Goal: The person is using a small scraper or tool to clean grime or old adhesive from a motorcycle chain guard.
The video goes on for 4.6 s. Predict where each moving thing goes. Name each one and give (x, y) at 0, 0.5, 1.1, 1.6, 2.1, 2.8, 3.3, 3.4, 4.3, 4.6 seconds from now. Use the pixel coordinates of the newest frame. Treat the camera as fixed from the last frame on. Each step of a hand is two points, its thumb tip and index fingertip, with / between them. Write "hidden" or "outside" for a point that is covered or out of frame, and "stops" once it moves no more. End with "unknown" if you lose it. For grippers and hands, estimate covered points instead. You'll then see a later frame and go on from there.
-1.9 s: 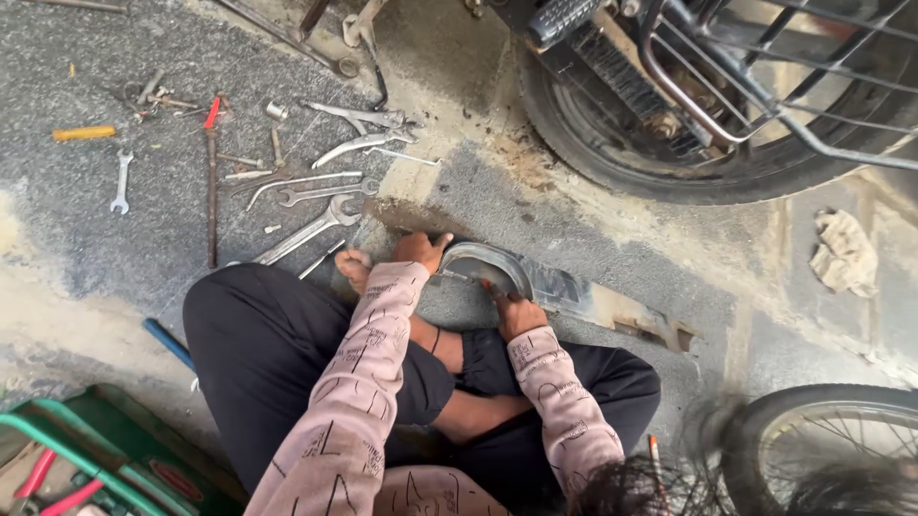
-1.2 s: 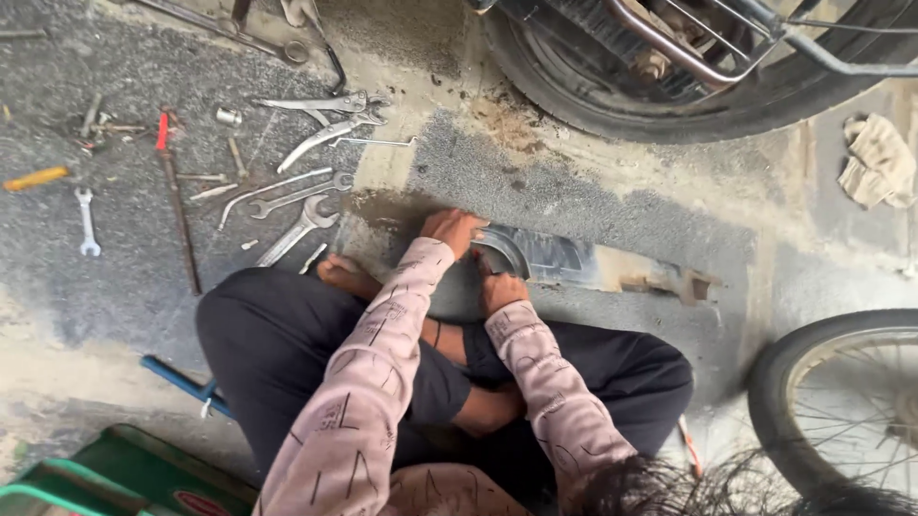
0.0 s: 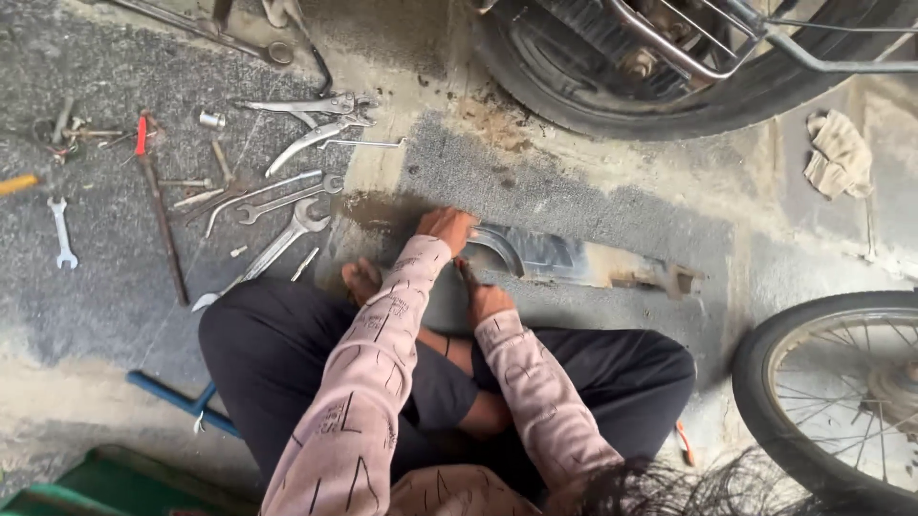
small orange scraper: (466, 272) (481, 273) (469, 269) (474, 280) (471, 274) (479, 287) (482, 288) (480, 284) (477, 287) (488, 287)
left hand: (473, 227)/(474, 222) (469, 229)/(474, 222) (465, 232)/(467, 223) (462, 231)/(465, 223) (463, 229)/(468, 222) (464, 233)/(468, 224) (462, 236)/(465, 229) (460, 236)/(464, 229) (458, 235)/(460, 228) (458, 237)/(458, 233)
right hand: (475, 293)/(467, 263) (492, 295)/(476, 256) (482, 297)/(473, 272) (484, 298)/(470, 258) (480, 289)/(467, 258) (482, 300)/(474, 268) (492, 302)/(476, 269) (490, 303)/(475, 268) (487, 308)/(471, 271) (486, 291)/(480, 274)

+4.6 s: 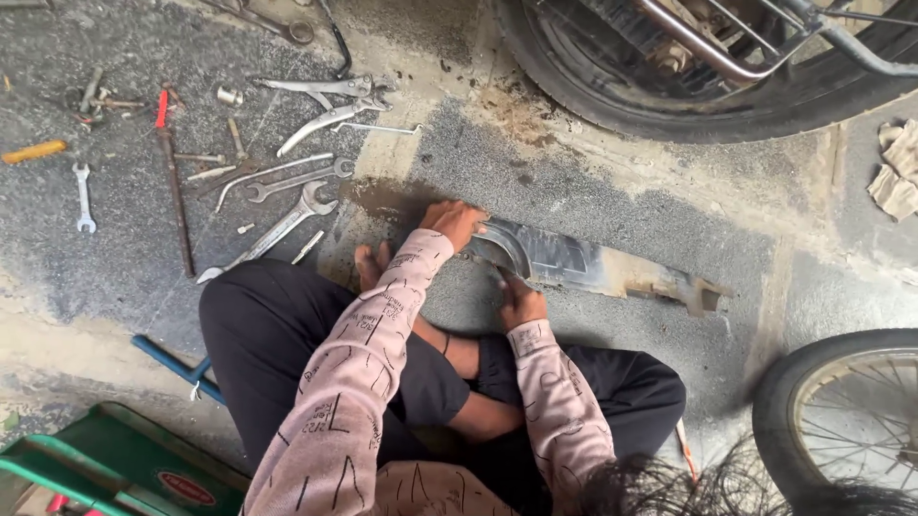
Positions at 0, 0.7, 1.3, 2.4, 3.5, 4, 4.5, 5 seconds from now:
right hand: (505, 285)/(501, 267) (494, 275)/(496, 286) (497, 280)/(500, 293) (492, 279)/(495, 281) (505, 273)/(494, 267) (505, 264)/(483, 253) stops

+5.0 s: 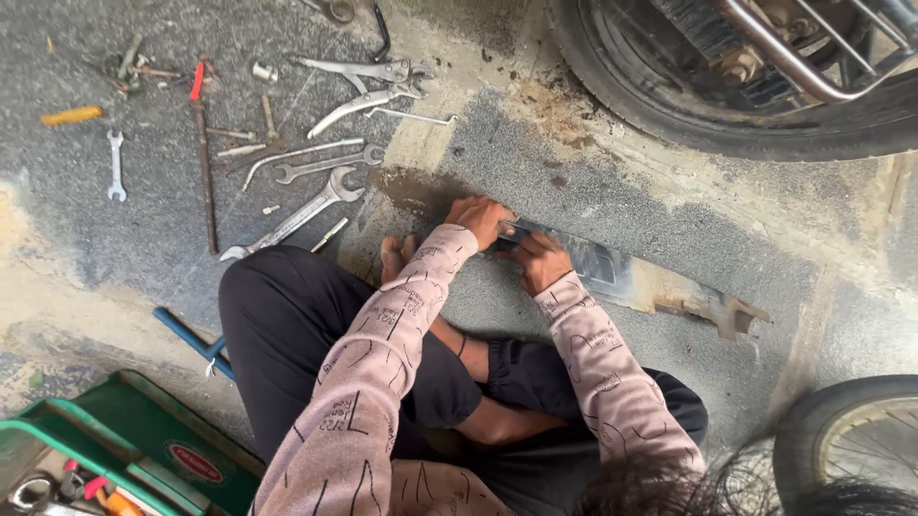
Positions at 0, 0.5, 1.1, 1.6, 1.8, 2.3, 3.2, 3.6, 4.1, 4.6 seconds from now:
dirty metal chain guard: (569, 251) (573, 255) (561, 255) (565, 260) (566, 261) (568, 259) (565, 276) stops
small orange scraper: hidden hidden hidden hidden hidden (498, 250) (489, 262) (478, 259) (504, 266) (507, 276)
right hand: (526, 271)/(512, 254) (528, 273)/(519, 260) (523, 304)/(516, 284) (508, 287)/(507, 269) (508, 287)/(509, 262) (504, 274)/(498, 241) (486, 278)/(479, 240) (476, 282)/(473, 248) (503, 293)/(500, 251) (509, 297)/(505, 259)

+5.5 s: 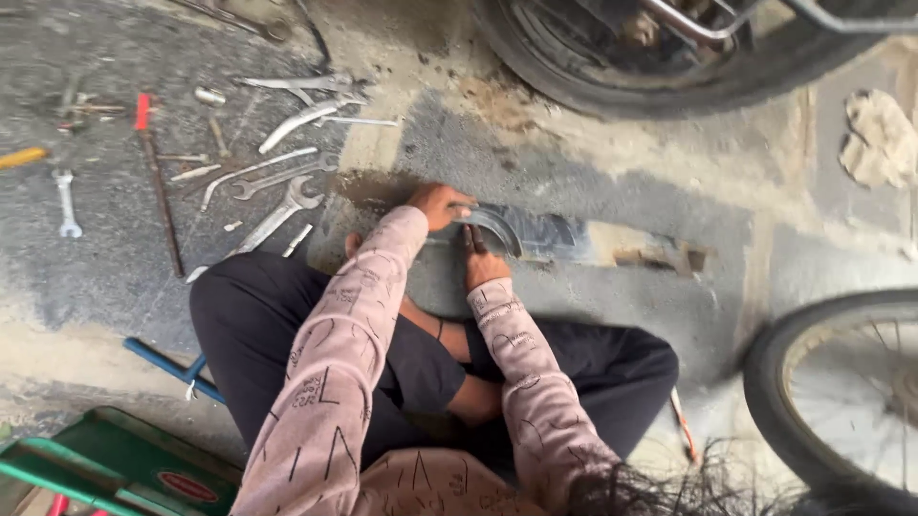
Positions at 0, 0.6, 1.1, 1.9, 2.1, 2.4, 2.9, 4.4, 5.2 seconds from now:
dirty metal chain guard: (532, 235) (530, 231) (531, 235) (528, 237) (528, 237) (528, 235) (526, 237) (538, 222) (570, 214)
small orange scraper: (470, 238) (480, 250) (488, 251) (478, 244) (478, 248) (471, 248) (471, 248) (552, 275) (552, 274)
left hand: (468, 214)/(473, 202) (465, 213)/(470, 203) (467, 216)/(473, 206) (464, 216)/(471, 206) (464, 216)/(470, 205) (465, 213)/(470, 202) (463, 217)/(470, 206) (452, 213)/(463, 196) (500, 203)/(490, 201)
right hand: (480, 264)/(469, 226) (485, 272)/(471, 240) (490, 269)/(485, 235) (482, 263)/(475, 229) (482, 267)/(474, 231) (476, 269)/(470, 235) (478, 268)/(467, 235) (560, 276)/(559, 269) (561, 276)/(558, 271)

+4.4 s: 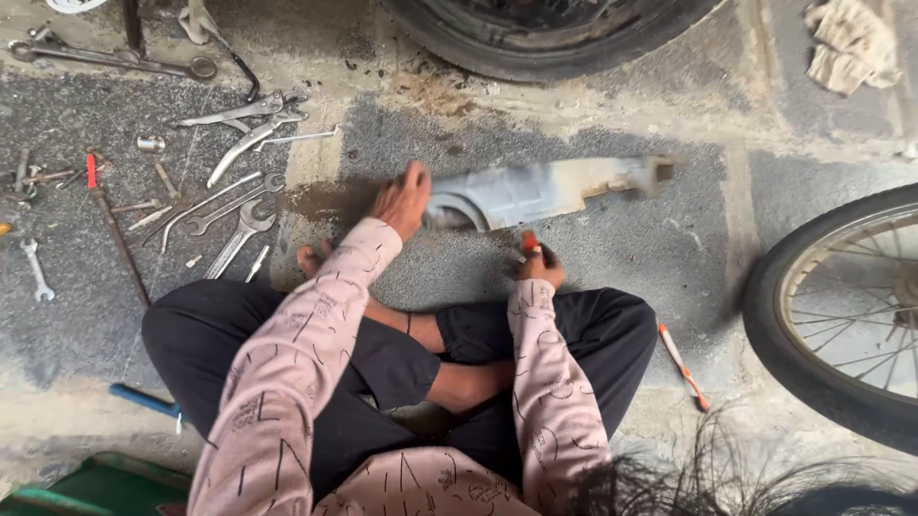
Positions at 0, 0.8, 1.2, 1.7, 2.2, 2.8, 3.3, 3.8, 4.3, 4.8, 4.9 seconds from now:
dirty metal chain guard: (502, 195) (518, 178) (522, 200) (521, 217) (515, 223) (509, 230) (499, 235) (496, 226) (496, 233) stops
small orange scraper: (531, 245) (531, 244) (537, 243) (532, 253) (521, 263) (486, 289) (485, 293) (486, 283) (493, 292) (554, 230) (559, 222)
left hand: (416, 202)/(423, 184) (447, 180)/(436, 180) (420, 209)/(438, 181) (446, 233)/(436, 220) (437, 258)/(440, 271) (441, 296)/(440, 291) (442, 301)/(429, 292) (428, 295)/(432, 296) (426, 301)/(430, 302) (414, 298)/(422, 299) (413, 297)/(420, 298)
right hand: (538, 244)/(537, 238) (539, 245)/(537, 241) (542, 246)/(543, 241) (536, 254)/(534, 248) (530, 266)/(524, 259) (487, 317)/(486, 287) (485, 314)/(486, 283) (490, 312)/(488, 279) (506, 307)/(501, 280) (557, 234)/(558, 224) (561, 223)/(561, 214)

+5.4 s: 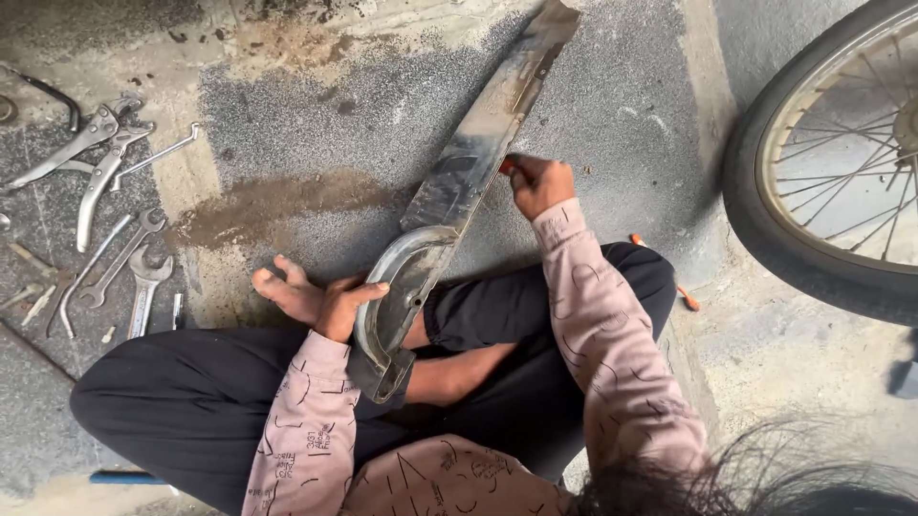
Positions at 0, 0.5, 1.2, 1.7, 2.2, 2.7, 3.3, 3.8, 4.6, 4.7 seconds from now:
dirty metal chain guard: (452, 188) (454, 184) (455, 182) (450, 182) (450, 183) (459, 182) (455, 179) (461, 179) (457, 173) (460, 171)
small orange scraper: (511, 168) (499, 200) (490, 203) (482, 204) (474, 216) (448, 262) (437, 256) hidden hidden hidden
left hand: (380, 286)/(388, 277) (381, 281)/(387, 275) (380, 279)/(388, 275) (379, 277)/(388, 274) (379, 279)/(387, 278) (379, 276)/(387, 271) (378, 267)/(389, 273) (375, 262)/(388, 261) stops
right hand: (515, 173)/(503, 162) (513, 200)/(496, 189) (500, 205)/(489, 192) (490, 220)/(478, 206) (483, 233)/(471, 224) (477, 256)/(462, 246) (455, 268)/(445, 253) (443, 245)/(432, 232) (497, 140)/(489, 135) (500, 146)/(500, 136)

